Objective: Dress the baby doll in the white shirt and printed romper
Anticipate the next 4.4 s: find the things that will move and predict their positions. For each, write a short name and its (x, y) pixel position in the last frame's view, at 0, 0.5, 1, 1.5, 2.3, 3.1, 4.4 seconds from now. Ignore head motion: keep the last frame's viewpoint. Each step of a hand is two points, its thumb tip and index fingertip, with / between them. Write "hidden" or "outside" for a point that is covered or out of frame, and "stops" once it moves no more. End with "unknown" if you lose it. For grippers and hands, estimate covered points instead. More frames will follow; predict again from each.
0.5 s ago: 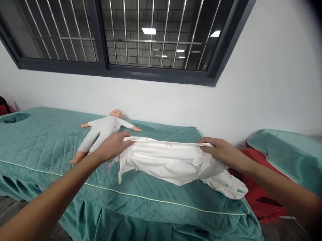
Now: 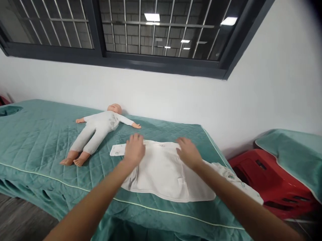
white baby shirt with teal prints: (162, 170) (161, 171) (163, 161) (165, 150) (163, 151) (162, 151) (167, 151)
left hand: (145, 145)/(144, 141) (153, 150)/(150, 144) (156, 142)/(153, 136) (159, 134)/(155, 129) (159, 135)/(154, 132) (160, 136)/(159, 133) (160, 137)/(159, 135)
right hand: (178, 149)/(175, 143) (167, 155)/(173, 149) (170, 146)/(176, 139) (171, 138)/(175, 133) (163, 138)/(167, 134) (162, 135)/(167, 131) (197, 136)/(196, 133)

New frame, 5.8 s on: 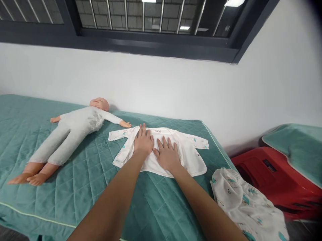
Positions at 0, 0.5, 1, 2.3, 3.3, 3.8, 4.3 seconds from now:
white baby shirt with teal prints: (157, 151) (158, 151) (157, 151) (178, 152) (178, 152) (178, 152) (142, 158)
baby doll with white cloth body: (80, 123) (80, 123) (80, 123) hidden (154, 135) (159, 139) (159, 141)
left hand: (152, 135)/(150, 129) (152, 138)/(154, 135) (152, 139)/(153, 138) unknown

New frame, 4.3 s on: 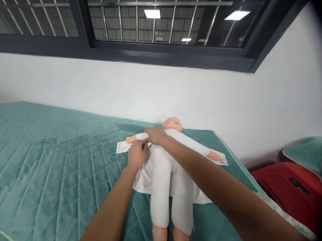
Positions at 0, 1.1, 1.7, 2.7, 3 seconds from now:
white baby shirt with teal prints: (149, 171) (156, 170) (157, 168) (156, 169) (156, 172)
baby doll with white cloth body: (171, 155) (190, 161) (187, 159) (183, 159) (180, 159)
left hand: (144, 144)/(147, 146) (138, 141)/(140, 143) (150, 146)/(152, 148) (157, 134)/(156, 139) (164, 135)/(164, 141)
right hand: (146, 139)/(146, 135) (161, 144)/(159, 142) (158, 143)/(157, 142) (197, 144)/(200, 140) (192, 143)/(193, 139)

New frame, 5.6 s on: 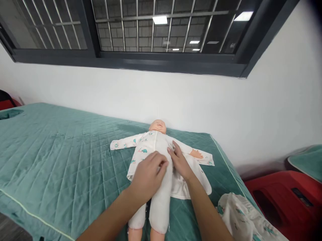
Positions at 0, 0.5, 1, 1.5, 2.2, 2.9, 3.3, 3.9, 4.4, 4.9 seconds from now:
white baby shirt with teal prints: (148, 149) (147, 154) (149, 155) (152, 160) (153, 153) (153, 157) (153, 157) (152, 155) (150, 154) (149, 154)
left hand: (164, 163)/(167, 166) (140, 165)/(145, 161) (158, 171)/(157, 174) (160, 134)/(155, 134) (168, 138)/(171, 138) (139, 182)/(140, 174) (133, 185)/(134, 188) (117, 155)/(115, 146) (115, 146)/(118, 139) (110, 149)/(114, 140)

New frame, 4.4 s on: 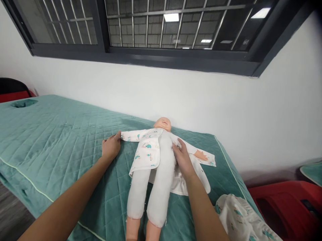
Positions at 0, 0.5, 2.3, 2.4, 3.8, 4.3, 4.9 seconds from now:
white baby shirt with teal prints: (151, 150) (150, 150) (174, 162) (173, 163) hidden (174, 158) (161, 151)
left hand: (118, 138)/(121, 132) (113, 141)/(117, 133) (191, 148)/(195, 145) (192, 149)/(195, 147) (192, 153)/(186, 151) (188, 151)/(186, 148) (173, 131)/(170, 133)
right hand: (173, 144)/(178, 138) (173, 144)/(178, 138) (189, 155)/(189, 154) (191, 156)/(195, 157) unknown

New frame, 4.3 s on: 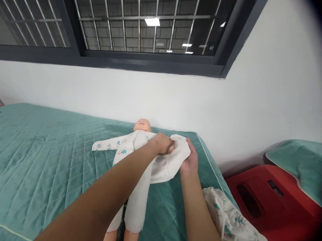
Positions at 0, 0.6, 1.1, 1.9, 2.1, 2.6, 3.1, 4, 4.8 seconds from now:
white baby shirt with teal prints: (155, 159) (143, 154) (138, 157) (131, 155) (131, 155) (131, 155) (131, 155) (134, 154) (135, 156)
left hand: (171, 150)/(169, 147) (155, 133)/(152, 135) (145, 131)/(150, 130) (108, 169)/(114, 166) (112, 169)/(117, 165) (112, 170)/(117, 167) (112, 171)/(117, 167) (111, 178)/(117, 168) (108, 179)/(108, 180)
right hand: (185, 136)/(175, 138) (156, 149)/(151, 136) (148, 149)/(145, 142) (139, 158)/(142, 155) (122, 197)/(130, 189) outside (133, 210)/(137, 204) (155, 179)/(154, 172) (161, 183)/(160, 172)

